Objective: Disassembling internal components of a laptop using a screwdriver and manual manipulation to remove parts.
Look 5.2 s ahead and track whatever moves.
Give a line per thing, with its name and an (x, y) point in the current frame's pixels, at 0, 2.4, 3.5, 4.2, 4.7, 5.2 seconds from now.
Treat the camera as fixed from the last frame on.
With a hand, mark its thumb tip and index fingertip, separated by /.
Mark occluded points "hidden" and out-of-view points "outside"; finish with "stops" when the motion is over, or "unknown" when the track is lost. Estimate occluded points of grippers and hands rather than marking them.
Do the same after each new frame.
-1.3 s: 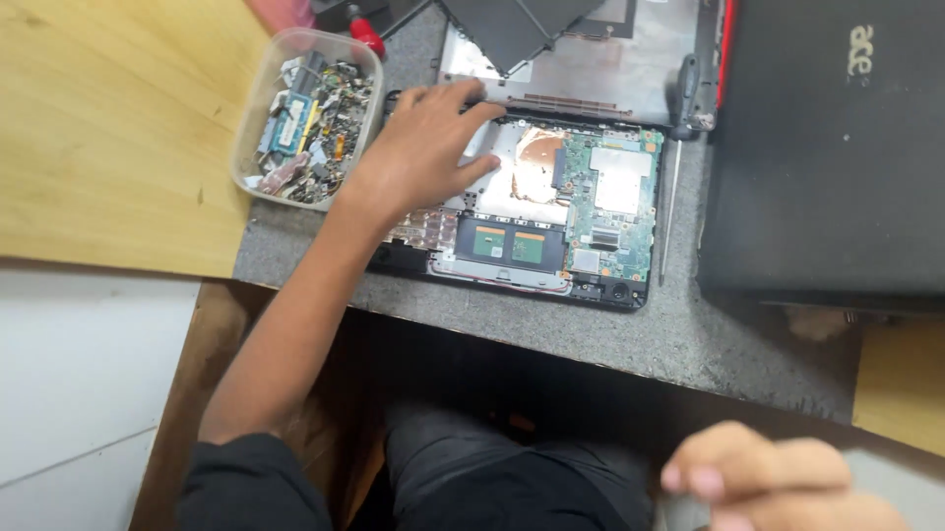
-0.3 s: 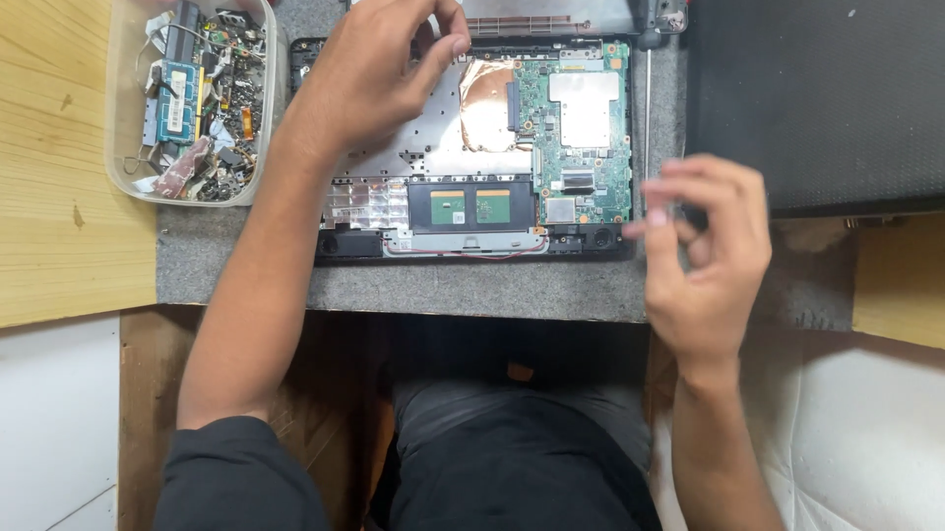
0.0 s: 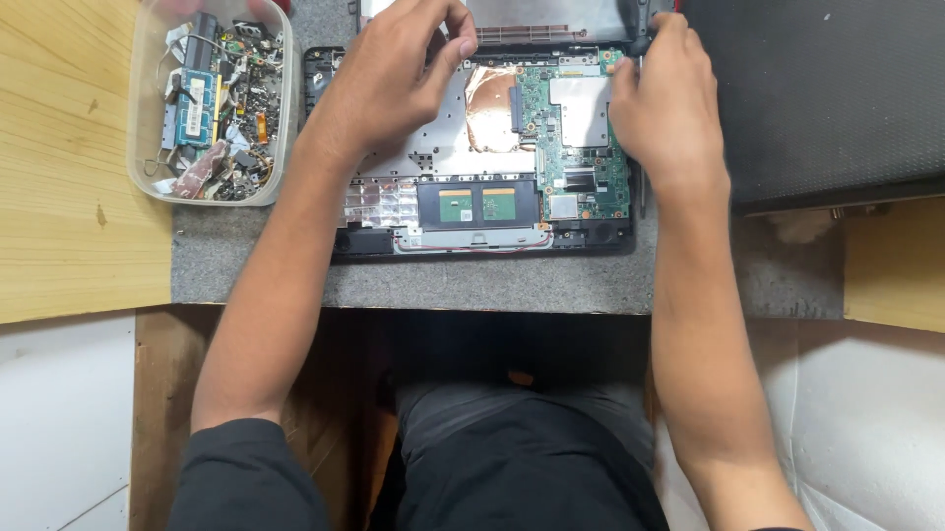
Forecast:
black-handled screwdriver: (642, 66) (770, 272) (776, 270) (763, 272) stops
black L-shaped laptop battery with colored cable: hidden hidden hidden (409, 168) (426, 193) (421, 195)
right hand: (635, 57)/(654, 28) (822, 284)/(805, 278) (831, 282)/(812, 281) (816, 289)/(799, 282) (814, 285)/(794, 282) (818, 283)/(795, 271)

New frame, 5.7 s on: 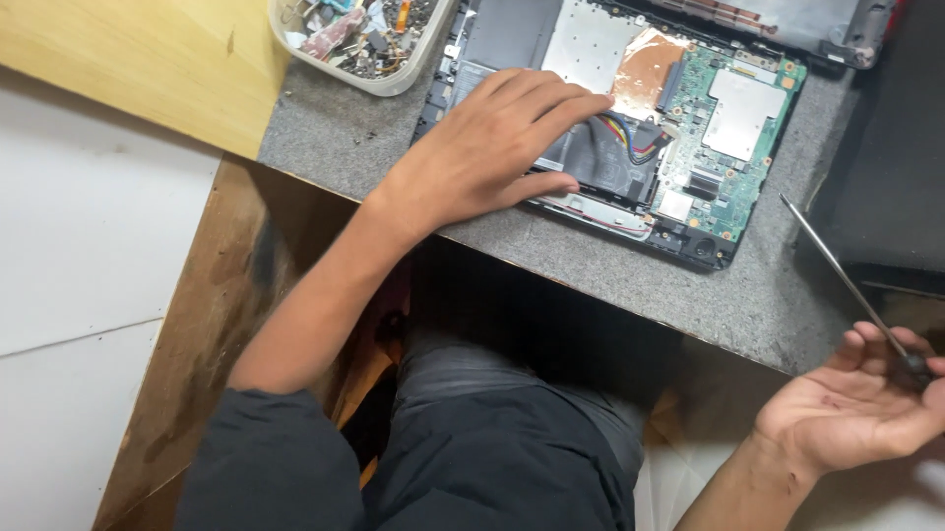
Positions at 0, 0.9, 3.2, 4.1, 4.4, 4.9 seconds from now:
black-handled screwdriver: (895, 344) outside hidden (870, 369) (814, 341) (832, 350)
black L-shaped laptop battery with colored cable: (543, 136) (550, 139) (553, 141) (566, 136) stops
left hand: (570, 189)/(605, 104) (532, 187)/(550, 101) (566, 206)/(566, 117) (569, 208)/(569, 144) (610, 240)/(605, 230) (651, 234)/(651, 215)
right hand: (944, 384)/(931, 364) outside outside outside/(928, 386) (883, 360)/(862, 353) (920, 369)/(875, 355)

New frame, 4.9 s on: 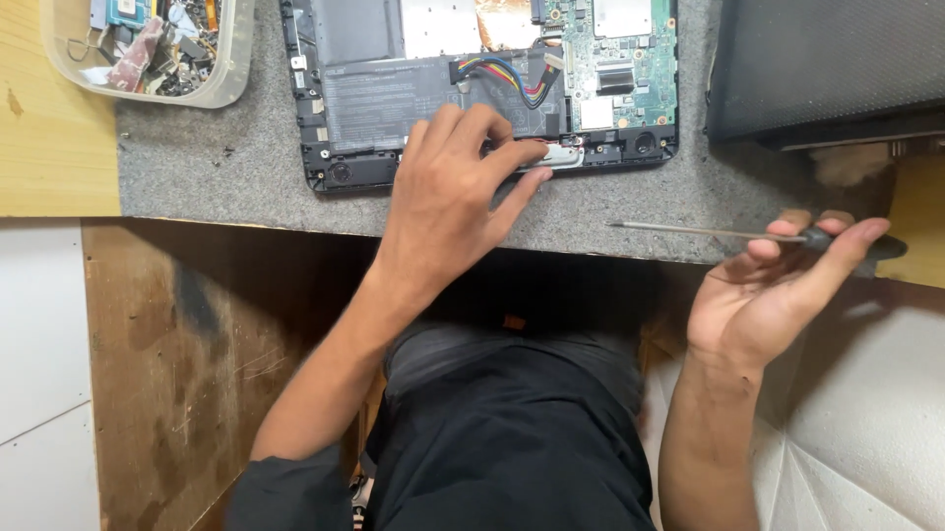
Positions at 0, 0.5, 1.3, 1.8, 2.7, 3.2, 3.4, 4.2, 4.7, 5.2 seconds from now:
black-handled screwdriver: (783, 237) (747, 251) (771, 149) (713, 191) (731, 200) (723, 221) (733, 145) (710, 180) (731, 194) (686, 234)
left hand: (545, 169)/(536, 149) (546, 167)/(528, 166) (523, 175)/(517, 170) (526, 175)/(522, 159) (503, 172)/(494, 166) (506, 172)/(497, 166) (509, 172)/(500, 164) (509, 173)/(497, 164) (517, 180)/(503, 157) (511, 165)/(507, 152)
right hand: (878, 231)/(832, 228) (830, 254)/(788, 240) (879, 115)/(812, 128) (785, 178)/(733, 180) (814, 200)/(791, 193) (788, 213)/(760, 211) (817, 107)/(769, 119) (699, 160)/(668, 197) (789, 186)/(744, 189) (745, 240)/(704, 239)

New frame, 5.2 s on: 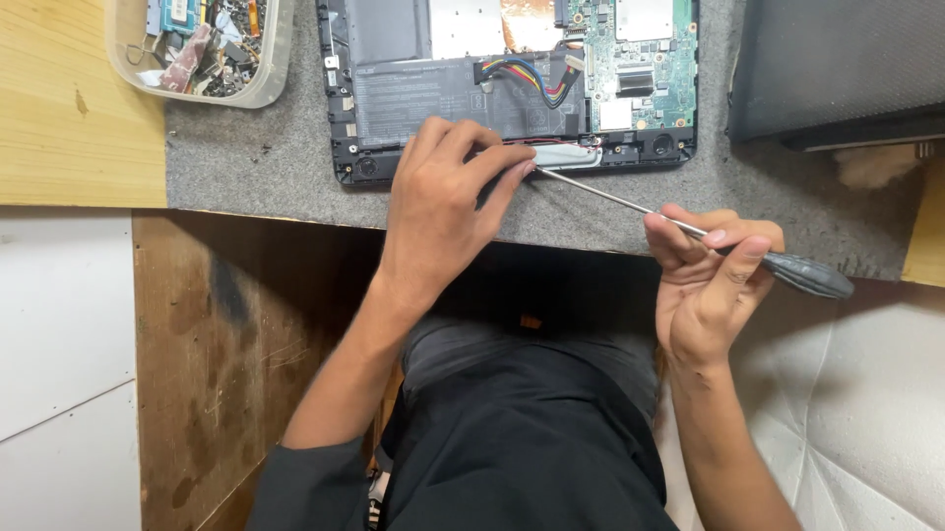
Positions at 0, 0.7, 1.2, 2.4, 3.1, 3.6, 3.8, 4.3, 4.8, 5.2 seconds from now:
black-handled screwdriver: (700, 235) (754, 240) (715, 235) (703, 251) (624, 281) (637, 276) (635, 270) (646, 269) (649, 258) (661, 257)
left hand: (528, 164)/(524, 152) (510, 132)/(525, 173) (514, 168)/(512, 151) (515, 192)/(483, 172) (506, 175)/(494, 162) (504, 171)/(502, 153) (502, 171)/(504, 158) (502, 170)/(504, 156) (503, 163)/(502, 156) (508, 173)/(497, 179)
right hand: (758, 241)/(717, 239) (825, 258)/(776, 249) (774, 240)/(728, 238) (730, 252)/(755, 244) (648, 324)/(646, 331) (653, 297)/(641, 267) (658, 306)/(649, 276) (676, 309)/(662, 284) (677, 296)/(663, 270) (684, 293)/(671, 271)

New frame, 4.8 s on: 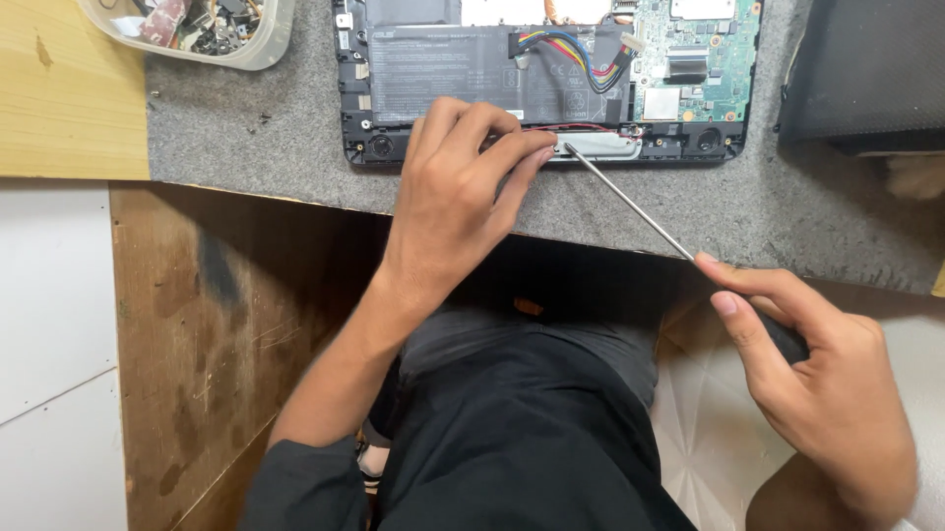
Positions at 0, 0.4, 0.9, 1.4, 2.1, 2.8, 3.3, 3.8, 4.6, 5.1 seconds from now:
black-handled screwdriver: (692, 260) (704, 259) (700, 263) (693, 269) (687, 273) (684, 276) (693, 279) (694, 279) (747, 272) (688, 290)
left hand: (544, 147)/(545, 139) (542, 157)/(533, 164) (541, 107)/(542, 142) (551, 101)/(552, 136) (527, 115)/(524, 149) (554, 99)/(549, 134) (557, 110)/(548, 136) (548, 102)/(544, 118) (570, 164)/(564, 140) (571, 153)/(558, 142)
right hand: (722, 302)/(707, 273) (728, 299)/(713, 274) (722, 302)/(707, 272) (713, 309)/(698, 274) (714, 318)/(693, 282) (709, 328)/(692, 285) (719, 329)/(701, 289) (723, 332)/(705, 291) (782, 311)/(759, 268) (725, 329)/(695, 291)

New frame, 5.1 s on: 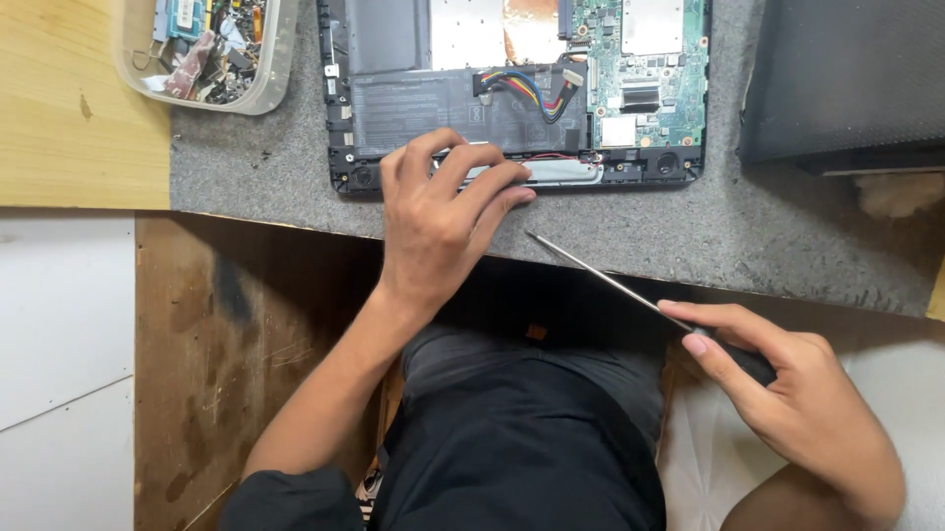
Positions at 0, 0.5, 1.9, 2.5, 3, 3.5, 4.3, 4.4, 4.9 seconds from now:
black-handled screwdriver: (659, 310) (498, 254) (379, 203) (376, 222) (373, 226) (343, 199) (326, 119) stops
black L-shaped laptop battery with colored cable: (450, 102) (450, 102) (450, 102) (450, 102) (450, 102) (427, 99) (412, 89) stops
opened laptop chassis with green motherboard: (512, 74) (512, 74) (512, 74) (512, 74) (512, 74) (495, 69) (486, 60) stops
left hand: (530, 179)/(517, 169) (520, 252)/(518, 221) (368, 180)/(371, 163) (358, 183)/(361, 170) (358, 183)/(357, 174) (348, 176)/(339, 159) (343, 146)/(322, 119) (340, 143)/(321, 120) (345, 149)/(321, 121)
right hand: (694, 348)/(666, 311) (535, 272)/(515, 251) (517, 136)/(517, 161) (500, 173)/(482, 174) (521, 169)/(509, 171) (461, 184)/(455, 181) (420, 167)/(424, 169) (413, 169)/(418, 166) (417, 155)/(407, 160)

